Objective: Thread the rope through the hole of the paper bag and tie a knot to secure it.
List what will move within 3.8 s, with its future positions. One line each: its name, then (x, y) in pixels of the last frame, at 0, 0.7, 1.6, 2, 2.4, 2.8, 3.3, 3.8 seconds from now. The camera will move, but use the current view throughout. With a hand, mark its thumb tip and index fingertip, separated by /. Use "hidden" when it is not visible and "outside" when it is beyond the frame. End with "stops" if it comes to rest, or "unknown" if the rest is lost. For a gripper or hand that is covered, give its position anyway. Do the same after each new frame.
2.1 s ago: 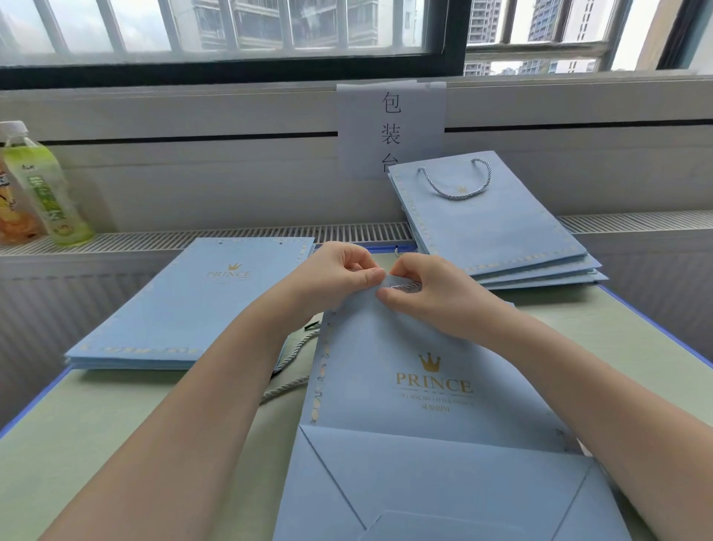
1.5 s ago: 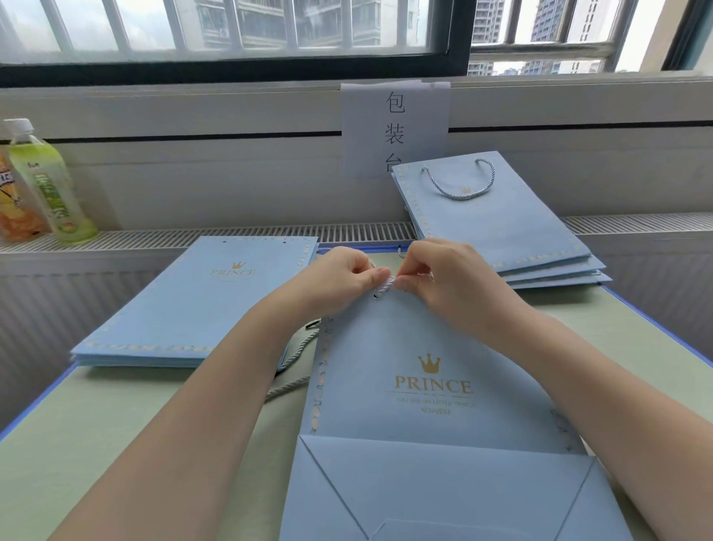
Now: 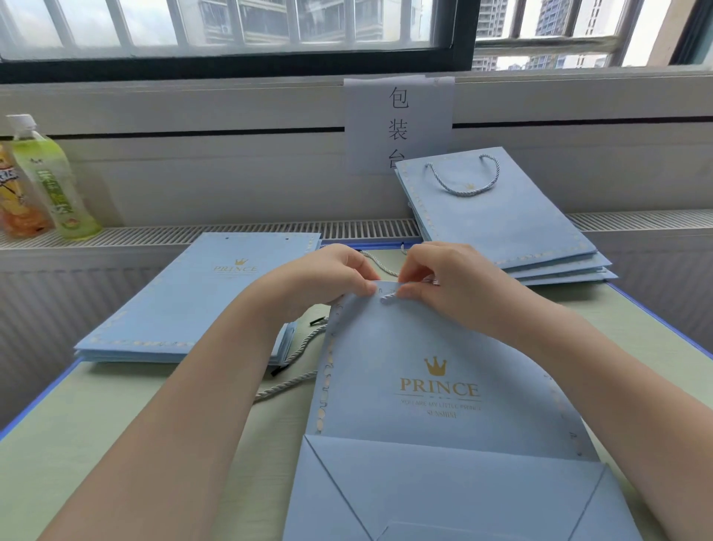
light blue PRINCE paper bag: (446, 422) (404, 407) (409, 408) (408, 405) (406, 409) (407, 406) stops
silver twisted rope with black tips: (396, 294) (421, 216) (447, 320) (443, 335) (440, 336) (438, 352) (432, 361) (433, 347)
left hand: (373, 291)/(381, 293) (394, 207)/(399, 245) (404, 289)/(407, 280) (423, 281)/(401, 268) (420, 275)/(392, 277) (402, 266)/(394, 265) (405, 261)/(394, 258) (402, 253)/(392, 251)
right hand: (395, 288)/(403, 283) (432, 209)/(420, 209) (462, 240)/(437, 233) (450, 253)/(431, 257) (462, 246)/(438, 244) (435, 269)/(423, 272) (431, 268)/(414, 273) (419, 273)/(423, 264)

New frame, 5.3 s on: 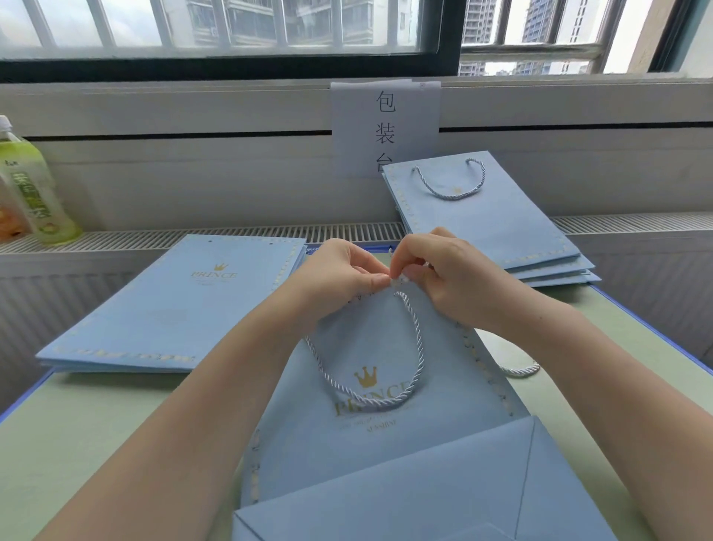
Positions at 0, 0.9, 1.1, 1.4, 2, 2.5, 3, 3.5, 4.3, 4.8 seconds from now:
light blue PRINCE paper bag: (390, 435) (389, 466) (411, 496) (442, 485) (417, 338) (357, 257) (345, 217) (484, 163) (474, 204) (474, 207)
silver twisted rope with black tips: (384, 402) (367, 379) (389, 324) (425, 218) (435, 202) (359, 225) (339, 190) hidden hidden hidden
silver twisted rope with black tips: hidden hidden hidden hidden hidden hidden (399, 285) (399, 285) (399, 285) (372, 316)
left hand: (400, 280)/(400, 283) (368, 305)/(363, 311) (370, 287)/(367, 303) (378, 251)/(365, 303) (355, 239)/(368, 258) (279, 195)/(301, 205) (233, 174)/(266, 174) (332, 264)/(347, 259) (341, 271)/(349, 268) (369, 309)/(364, 311)
right hand: (404, 266)/(389, 273) (365, 395)/(392, 401) (384, 331)/(408, 343) (416, 213)/(424, 231) (431, 198)/(433, 200) (367, 277)/(364, 242) (446, 265)/(402, 205) (477, 211)/(482, 212) (496, 245)/(496, 248) (377, 307)/(367, 297)

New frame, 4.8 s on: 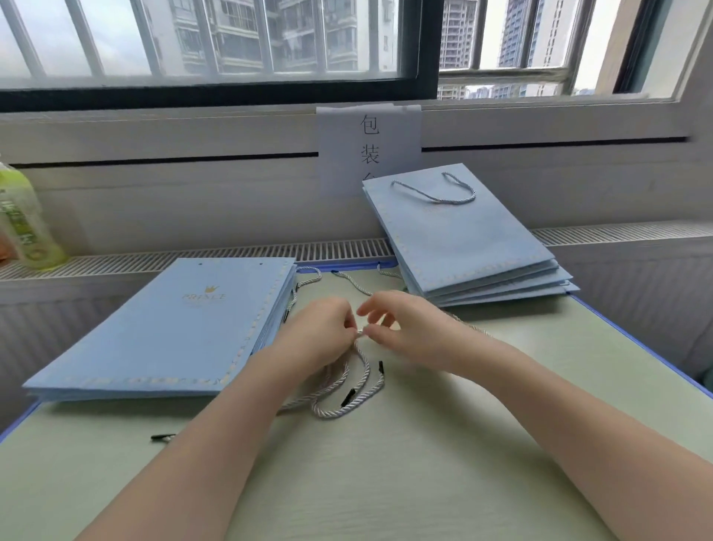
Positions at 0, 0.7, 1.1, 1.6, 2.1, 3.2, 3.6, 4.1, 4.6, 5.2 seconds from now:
light blue PRINCE paper bag: (180, 321) (181, 326) (179, 328) (216, 308) (314, 302) (430, 406) stops
silver twisted rope with black tips: (360, 334) (377, 268) (367, 292) (361, 302) (402, 311) (379, 272) (385, 271) (384, 285) (406, 289) (451, 310)
left hand: (358, 326)/(352, 329) (267, 314)/(248, 297) (259, 307)/(256, 300) (287, 257)/(285, 271) (350, 247)/(348, 267) (357, 273)/(336, 259) (379, 254)/(380, 247) (354, 258)/(352, 263) (351, 272)/(345, 274) (329, 270)/(327, 279)
right hand: (364, 325)/(355, 315) (383, 272)/(370, 270) (380, 300)/(355, 305) (358, 293)/(340, 307) (394, 285)/(380, 289) (394, 265)/(384, 257) (383, 272)/(383, 276) (389, 274)/(386, 258) (379, 278)/(379, 284) (365, 288)/(364, 292)

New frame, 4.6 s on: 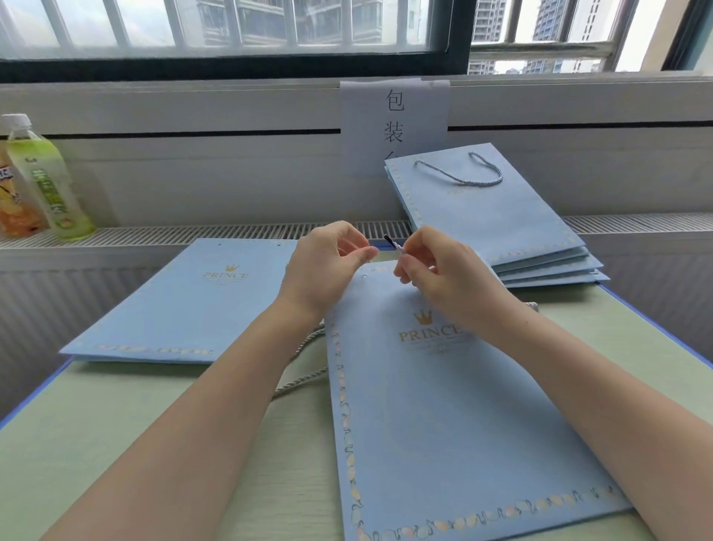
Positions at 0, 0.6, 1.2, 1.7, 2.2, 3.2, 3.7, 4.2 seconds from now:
silver twisted rope with black tips: (429, 268) (475, 291) (525, 316) (523, 313) (518, 316) (514, 313) (524, 316) (522, 319)
left hand: (373, 249)/(367, 250) (350, 246)/(348, 255) (352, 266)/(368, 272) (365, 237)/(369, 244) (360, 242)/(361, 251) (357, 234)/(373, 241) stops
right hand: (402, 256)/(402, 262) (386, 265)/(385, 269) (383, 266)/(388, 272) (400, 267)/(397, 267) (397, 247)/(386, 247) (367, 254)/(359, 258) (383, 244)/(371, 243) (376, 255)/(365, 257)

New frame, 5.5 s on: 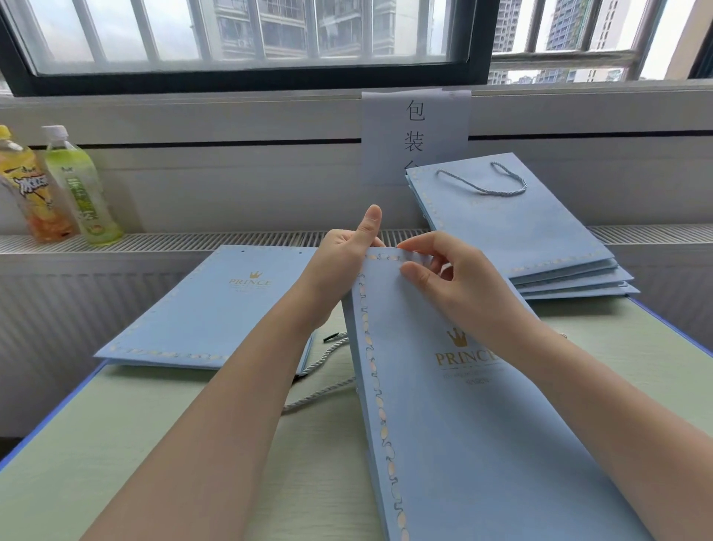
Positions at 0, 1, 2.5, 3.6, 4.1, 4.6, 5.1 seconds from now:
light blue PRINCE paper bag: (490, 402) (482, 415) (471, 440) (462, 441) (463, 442) (470, 453) (476, 428)
silver twisted rope with black tips: (429, 263) (467, 211) (454, 303) (433, 372) (424, 369) (423, 366) (482, 223)
left hand: (381, 205)/(394, 263) (359, 256)/(351, 275) (418, 284)/(400, 296) (397, 278)/(405, 293) (385, 304)/(410, 296) (389, 313)/(399, 318) (411, 293)/(395, 317)
right hand: (401, 260)/(397, 245) (479, 195)/(469, 224) (473, 224)/(457, 218) (410, 286)/(407, 291) (404, 283)/(417, 281) (406, 274)/(412, 277) (468, 217)/(462, 218)

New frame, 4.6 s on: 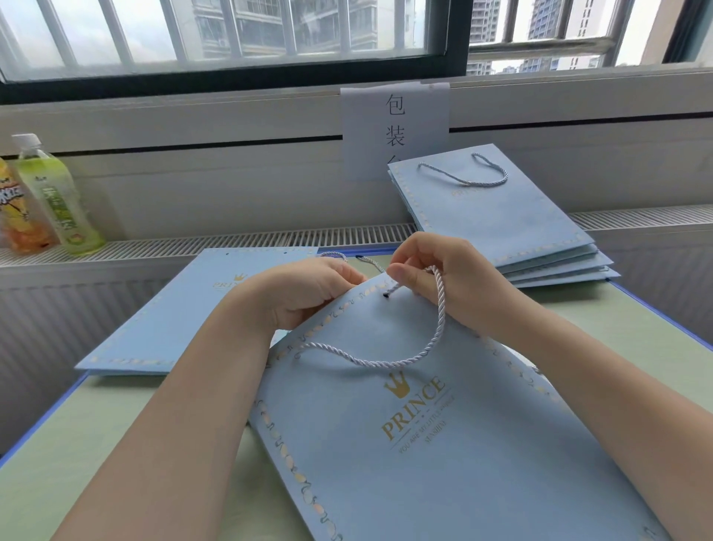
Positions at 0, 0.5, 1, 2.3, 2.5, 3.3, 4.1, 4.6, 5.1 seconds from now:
light blue PRINCE paper bag: (457, 444) (460, 419) (420, 338) (341, 239) (421, 293) (477, 307) (456, 337) stops
silver twisted rope with black tips: (407, 360) (459, 214) (407, 264) hidden hidden hidden hidden hidden hidden
silver twisted rope with black tips: (278, 407) (278, 407) (278, 407) (278, 407) (278, 407) (278, 407) (384, 252) (447, 243) (459, 306)
left hand: (372, 310)/(383, 313) (391, 289)/(378, 313) (313, 205)/(301, 241) unknown
right hand: (386, 270)/(392, 272) (445, 209)/(438, 211) (428, 249)/(450, 273) (452, 212)/(432, 212) (487, 203)/(480, 196) (535, 220)/(524, 228) (492, 242)/(506, 238) (442, 213)/(430, 212) (398, 262)/(388, 240)

